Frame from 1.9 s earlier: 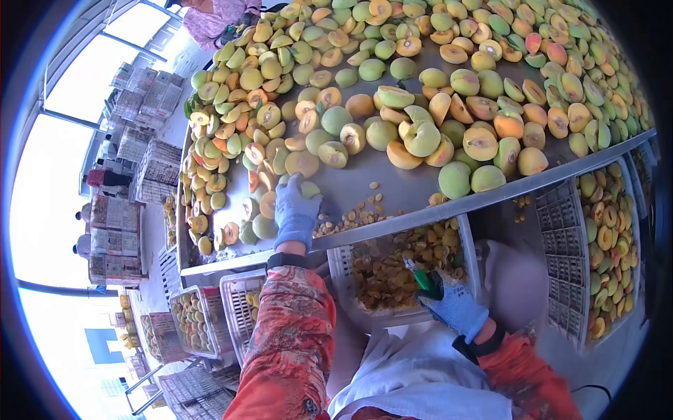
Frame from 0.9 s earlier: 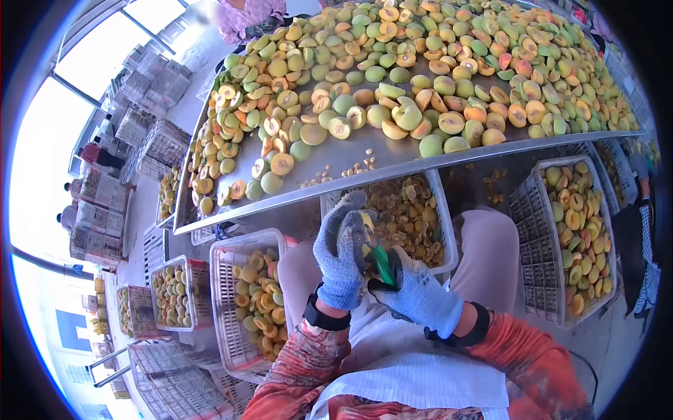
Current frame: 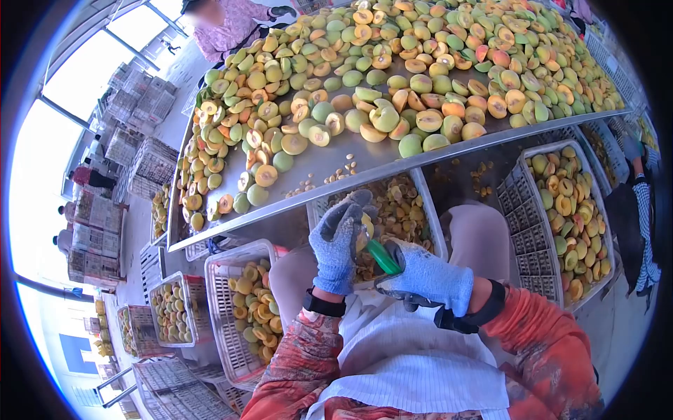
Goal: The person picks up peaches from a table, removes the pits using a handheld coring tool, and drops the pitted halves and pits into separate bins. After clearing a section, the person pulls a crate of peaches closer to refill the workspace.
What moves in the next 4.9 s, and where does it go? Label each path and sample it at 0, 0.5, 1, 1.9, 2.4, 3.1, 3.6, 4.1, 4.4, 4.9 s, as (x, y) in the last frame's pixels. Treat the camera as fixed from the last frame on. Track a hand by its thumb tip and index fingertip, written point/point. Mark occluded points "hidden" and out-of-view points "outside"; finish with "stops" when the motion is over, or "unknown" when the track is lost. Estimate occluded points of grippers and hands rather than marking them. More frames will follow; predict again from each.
green-handled coring tool: (381, 255) (386, 257) (388, 218) (399, 225) (391, 227) (374, 227) (365, 265) (362, 266) (353, 286) (366, 256)
yellow-green peach half: (363, 231) (366, 233) (373, 202) hidden hidden hidden hidden hidden hidden hidden
yellow-green peach half: (319, 135) (319, 135) (319, 135) (319, 135) (322, 133) (340, 215) (344, 254) (341, 257) (333, 266) (351, 247)
left hand: (349, 208)/(357, 199) (364, 208)/(372, 201) (364, 177)/(378, 181) (254, 267)/(249, 259) (320, 135)/(322, 107) (322, 192)/(345, 190) (312, 230)/(345, 228) (316, 237)/(339, 229) (320, 259)/(328, 244) (331, 229)/(345, 226)
right hand: (376, 282)/(376, 254) (383, 287)/(377, 276) (384, 242)/(382, 220) (393, 237)/(398, 220) (392, 236)/(392, 225) (374, 240)/(383, 219) (364, 284)/(377, 261) (360, 286)/(375, 269) (348, 304)/(360, 290) (389, 279)/(378, 241)

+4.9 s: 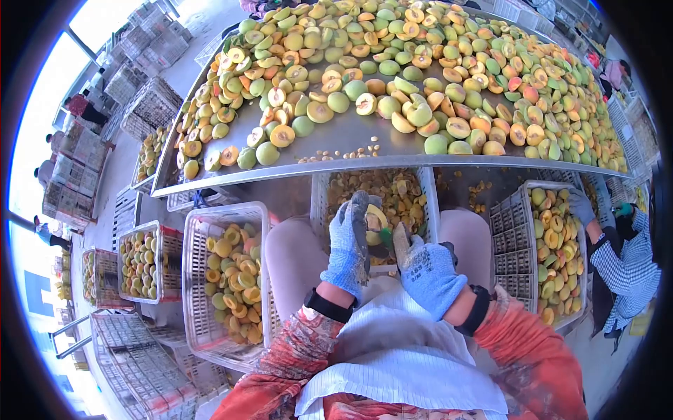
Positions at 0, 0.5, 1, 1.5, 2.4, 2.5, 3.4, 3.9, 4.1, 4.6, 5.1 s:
green-handled coring tool: (386, 237) (385, 238) (383, 247) (385, 236) (396, 239) (393, 241) (384, 251) (380, 253) (381, 257) (399, 222) (382, 240)
yellow-green peach half: (373, 225) (374, 221) (383, 222) (375, 225) (372, 230) (374, 235) (373, 235) (375, 230) (375, 227) (306, 203) hidden
left hand: (362, 202)/(374, 202) (352, 205)/(361, 193) (370, 211)/(366, 194) (361, 200)/(377, 199) (366, 209)/(379, 208) (371, 214)/(384, 213) (369, 206)/(376, 202) (365, 208)/(370, 204) (370, 208)/(376, 208) (291, 187)/(316, 188) (272, 316)/(263, 310)
right hand: (404, 265)/(402, 224) (401, 265)/(401, 227) (379, 280)/(385, 246) (406, 263)/(403, 231) (411, 258)/(409, 225) (414, 258)/(409, 226) (379, 279)/(378, 261) (379, 280)/(381, 265) (378, 277)/(379, 264) (392, 240)/(401, 221) (376, 255)/(382, 245)

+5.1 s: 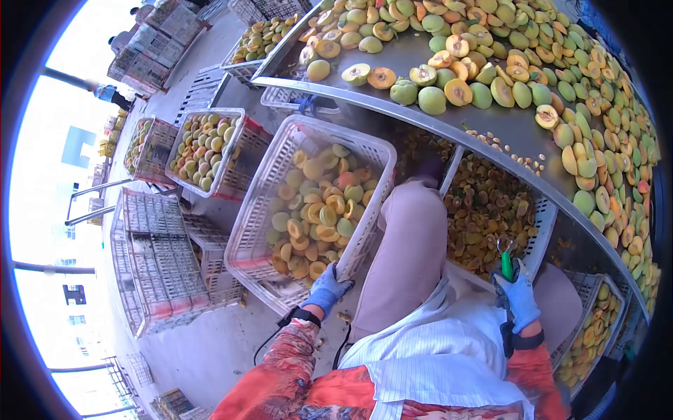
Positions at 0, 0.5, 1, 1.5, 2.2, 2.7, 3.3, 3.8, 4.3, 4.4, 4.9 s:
green-handled coring tool: (507, 265) (494, 274) (494, 267) (492, 264) (491, 264) (511, 238) (524, 238) (550, 389) (572, 264) (559, 257) (549, 253)
white plastic crate with red trim: (312, 213) (305, 207) (296, 200) (299, 200) (294, 196) (308, 196) (307, 201) (317, 183) (327, 206) stops
yellow-orange peach half: (459, 92) (459, 92) (459, 92) (459, 92) (459, 92) (459, 92) (459, 92) (459, 92) (459, 92) (459, 92) (523, 108)
pale green peach half: (566, 113) (566, 113) (566, 113) (566, 113) (566, 113) (566, 113) (566, 113) (566, 113) (566, 113) (566, 113) (558, 138)
left hand: (343, 272)/(334, 260) (314, 265)/(313, 261) (309, 260)/(305, 256) (312, 261)/(308, 256) (342, 226)/(334, 218) (338, 226)/(337, 221) (342, 228)/(336, 222) (312, 210)/(312, 203) (458, 128)/(464, 112) (503, 117)/(508, 104) (545, 143)/(549, 126)
right hand: (495, 276)/(503, 268) (484, 283)/(489, 279) (486, 275)/(490, 272) (484, 271)/(488, 268) (484, 270)/(487, 269) (505, 247)/(518, 239) (553, 270)/(550, 226) (563, 356)/(569, 323) (565, 287)/(573, 257) (554, 273)/(559, 250) (547, 267)/(544, 250)

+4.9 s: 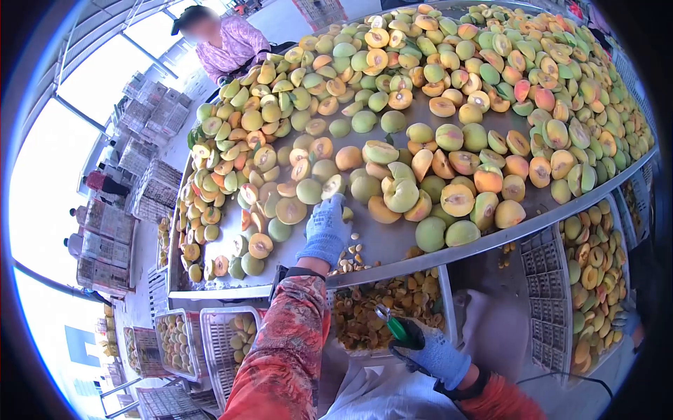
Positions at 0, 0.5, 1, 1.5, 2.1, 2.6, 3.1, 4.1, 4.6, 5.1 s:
green-handled coring tool: (397, 329) (372, 373) (362, 359) (373, 345) (367, 341) (359, 363) (359, 356) (348, 362) (349, 352) (350, 365)
yellow-orange peach half: (333, 188) (330, 338) (337, 349) (336, 345) (355, 346) (339, 344) (335, 347) (332, 349) (338, 341) (337, 342)
left hand: (344, 222)/(339, 202) (304, 339)/(322, 321) (319, 350)/(331, 327) (329, 354)/(330, 326) (348, 347)/(358, 331) (324, 332)/(340, 319) (326, 336)/(338, 324) (314, 341)/(316, 328) (320, 329)/(327, 316) (335, 328)/(342, 322)
right hand: (392, 348)/(397, 325) (373, 381)/(375, 359) (353, 376)/(361, 359) (355, 360)/(365, 345) (355, 355)/(359, 334) (365, 373)/(370, 350) (369, 367)/(368, 347) (343, 386)/(352, 355) (357, 373)/(365, 349) (346, 386)/(354, 370)

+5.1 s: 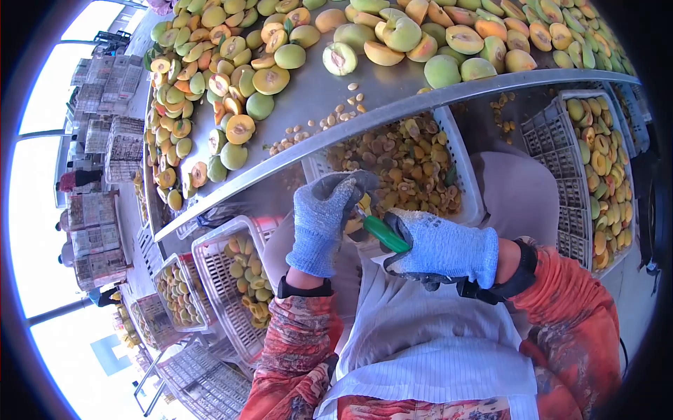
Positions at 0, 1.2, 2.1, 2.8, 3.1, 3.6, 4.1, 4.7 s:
green-handled coring tool: (384, 233) (392, 232) (414, 175) (381, 211) (421, 189) (424, 192) (421, 195) (404, 248)
yellow-orange peach half: (357, 210) (364, 205) (335, 193) (367, 182) (243, 234) hidden hidden hidden
pale green peach half: (339, 59) (339, 59) (339, 59) (339, 59) (339, 59) (339, 59) (345, 64) (367, 238)
left hand: (353, 184)/(359, 179) (356, 175)/(364, 165) (312, 168)/(339, 157) (345, 155)/(362, 142) (219, 224)/(228, 206) (249, 147)/(239, 130) (351, 71)/(335, 54) (345, 211)/(365, 183)
right hand: (387, 266)/(389, 242) (394, 269)/(380, 254) (412, 210)/(414, 192) (396, 236)/(395, 206) (420, 206)/(430, 187) (417, 212)/(427, 183) (419, 214)/(427, 188) (399, 271)/(412, 245)

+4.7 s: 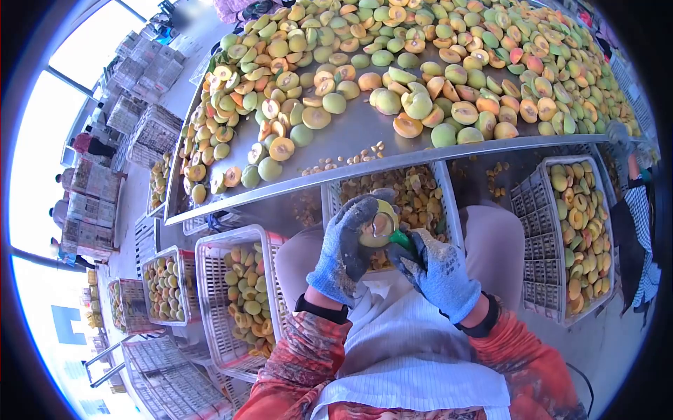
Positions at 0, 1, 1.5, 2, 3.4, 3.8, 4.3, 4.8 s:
green-handled coring tool: (401, 240) (397, 234) (397, 244) (391, 240) (421, 202) (406, 218) (404, 235) (406, 234)
pale green peach half: (379, 224) (380, 211) (380, 216) (381, 213) (362, 189) (391, 224) (388, 214) (350, 211)
left hand: (368, 204)/(381, 193) (362, 186)/(371, 180) (371, 190)/(368, 176) (370, 189)/(376, 183) (346, 172)/(360, 163) (387, 200)/(398, 200) (373, 185)/(394, 186) (329, 190)/(346, 186)
right hand: (395, 256)/(406, 240) (406, 259)/(409, 216) (392, 272)/(393, 243) (394, 269)/(398, 236) (415, 218)/(419, 213) (404, 233)/(406, 214) (408, 247)/(413, 230) (396, 255)/(404, 232)

